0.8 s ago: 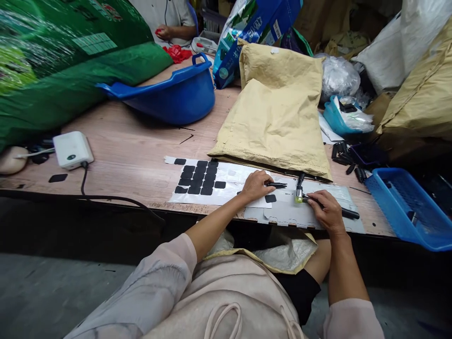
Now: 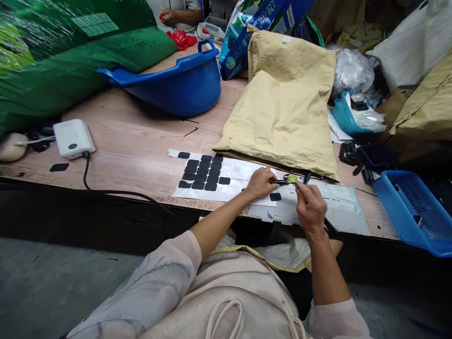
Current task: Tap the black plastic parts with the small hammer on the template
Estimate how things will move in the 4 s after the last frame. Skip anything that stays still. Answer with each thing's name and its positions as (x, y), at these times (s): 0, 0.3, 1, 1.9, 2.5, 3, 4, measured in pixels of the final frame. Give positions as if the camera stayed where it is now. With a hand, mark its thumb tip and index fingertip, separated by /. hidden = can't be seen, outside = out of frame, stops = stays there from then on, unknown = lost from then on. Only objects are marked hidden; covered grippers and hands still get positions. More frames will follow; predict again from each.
small hammer with black handle: (311, 202) (327, 204) (341, 207) (340, 208) (340, 209) (341, 209) (308, 204)
black plastic part: (279, 182) (281, 182) (287, 240) hidden hidden hidden hidden
black plastic part: (307, 177) (307, 177) (307, 177) (311, 176) (277, 181) stops
left hand: (276, 185)/(276, 183) (277, 186)/(276, 182) (277, 235)/(279, 230) (310, 180)/(304, 174) (275, 184)/(275, 180) (275, 184)/(275, 180) (277, 185)/(279, 181)
right hand: (296, 190)/(290, 180) (315, 190)/(311, 180) (326, 192)/(325, 186) (325, 192)/(323, 186) (326, 192)/(325, 186) (326, 192)/(325, 186) (296, 187)/(290, 178)

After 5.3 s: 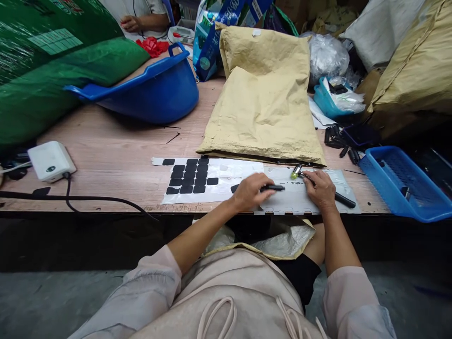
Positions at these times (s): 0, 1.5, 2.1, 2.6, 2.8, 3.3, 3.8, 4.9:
small hammer with black handle: (322, 187) (323, 189) (323, 189) (321, 189) (303, 189) (298, 190) (321, 190) (323, 190)
black plastic part: hidden (270, 154) (268, 175) (269, 174) (269, 174) (270, 174) (269, 174) hidden
left hand: (274, 195)/(274, 191) (275, 158)/(270, 159) (266, 179)/(264, 174) (264, 177)/(265, 174) (265, 177)/(266, 173) (265, 178)/(267, 174) (265, 177)/(266, 173) (256, 237)/(259, 227)
right hand: (306, 178)/(302, 172) (305, 178)/(302, 174) (305, 179)/(303, 173) (307, 175)/(303, 167) (292, 175)/(286, 166) (283, 177)/(277, 169) (306, 176)/(301, 169) (307, 179)/(304, 173)

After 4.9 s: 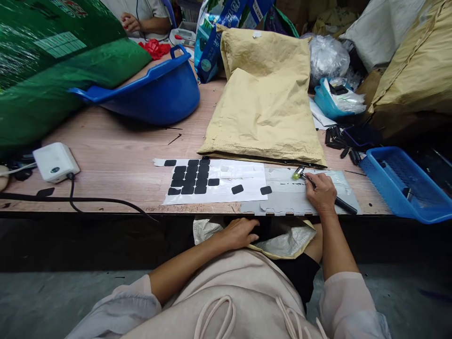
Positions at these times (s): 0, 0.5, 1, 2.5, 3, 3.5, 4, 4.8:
left hand: (257, 237)/(260, 227) (264, 196)/(266, 194) (258, 192)/(259, 185) (256, 193)/(259, 187) (257, 194)/(260, 189) (257, 197)/(262, 190) (257, 195)/(261, 190) (256, 192)/(261, 187)

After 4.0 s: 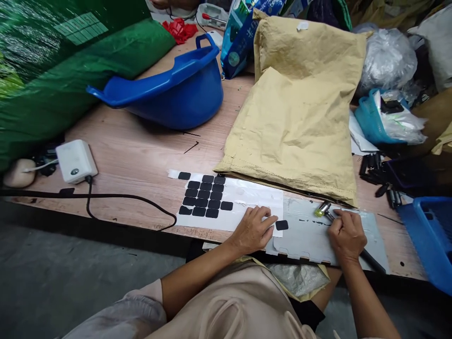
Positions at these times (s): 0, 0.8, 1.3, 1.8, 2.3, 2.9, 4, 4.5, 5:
yellow woven sack of parts: (298, 111) (298, 111) (300, 108) (311, 100) (311, 99) (311, 105) (307, 107) (315, 98) (313, 98)
left hand: (271, 226)/(276, 220) (270, 221)/(275, 216) (306, 148)/(307, 152) (358, 129)/(344, 135) (357, 123)/(341, 126) (345, 131)/(337, 134) (232, 160)/(242, 156) (257, 155)/(263, 159) (255, 151)/(264, 150)
right hand: (341, 218)/(334, 211) (338, 215)/(332, 209) (336, 215)/(330, 208) (336, 215)/(330, 209) (335, 215)/(330, 209) (333, 203)/(342, 198) (345, 180)/(337, 183) (346, 168)/(336, 175) (346, 145)/(334, 148)

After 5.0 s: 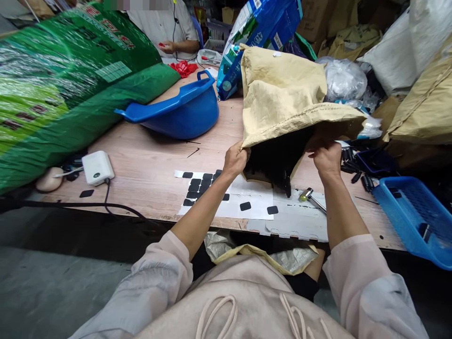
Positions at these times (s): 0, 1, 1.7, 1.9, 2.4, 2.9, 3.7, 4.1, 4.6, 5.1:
yellow woven sack of parts: (286, 107) (278, 122) (278, 122) (278, 121) (279, 121) (277, 121) (279, 119) (276, 116) (274, 118) (274, 114)
left hand: (245, 149)/(252, 148) (228, 169)/(226, 159) (223, 167)/(223, 158) (223, 166)/(224, 158) (224, 167)/(225, 158) (225, 167)/(227, 159) (235, 158)/(235, 159) (230, 169)/(237, 162) (233, 171)/(239, 167) (251, 153)/(257, 150)
right hand: (314, 139)/(308, 144) (266, 197)/(269, 186) (219, 209)/(223, 194) (217, 209)/(221, 194) (220, 204)/(221, 194) (226, 196)/(224, 191) (273, 173)/(273, 168) (292, 148)/(292, 151) (298, 147)/(296, 154) (296, 136)/(301, 148)

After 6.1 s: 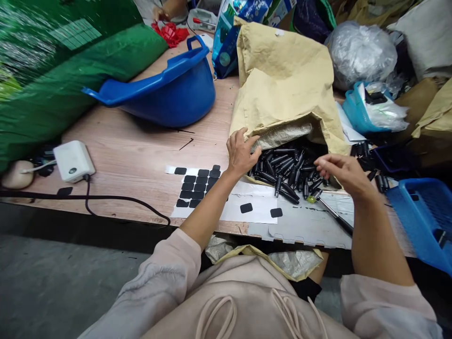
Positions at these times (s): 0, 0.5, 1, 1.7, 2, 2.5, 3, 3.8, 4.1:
small hammer with black handle: (338, 218) (342, 220) (343, 221) (343, 221) (343, 219) (342, 222) (340, 235) (294, 233) (314, 235)
yellow woven sack of parts: (286, 96) (287, 109) stops
black plastic part: hidden hidden (267, 181) (267, 182) (268, 184) (268, 200) stops
left hand: (258, 147)/(259, 138) (263, 183)/(267, 170) (265, 183)/(266, 172) (263, 184)/(266, 178) (264, 187)/(268, 181) (268, 205)/(267, 198) stops
right hand: (316, 162)/(315, 166) (331, 206)/(330, 202) (326, 205)/(330, 202) (327, 205)/(330, 202) (327, 205)/(330, 202) (327, 206)/(329, 205) (326, 218)/(332, 218) (288, 220)/(284, 202) (307, 221)/(308, 206)

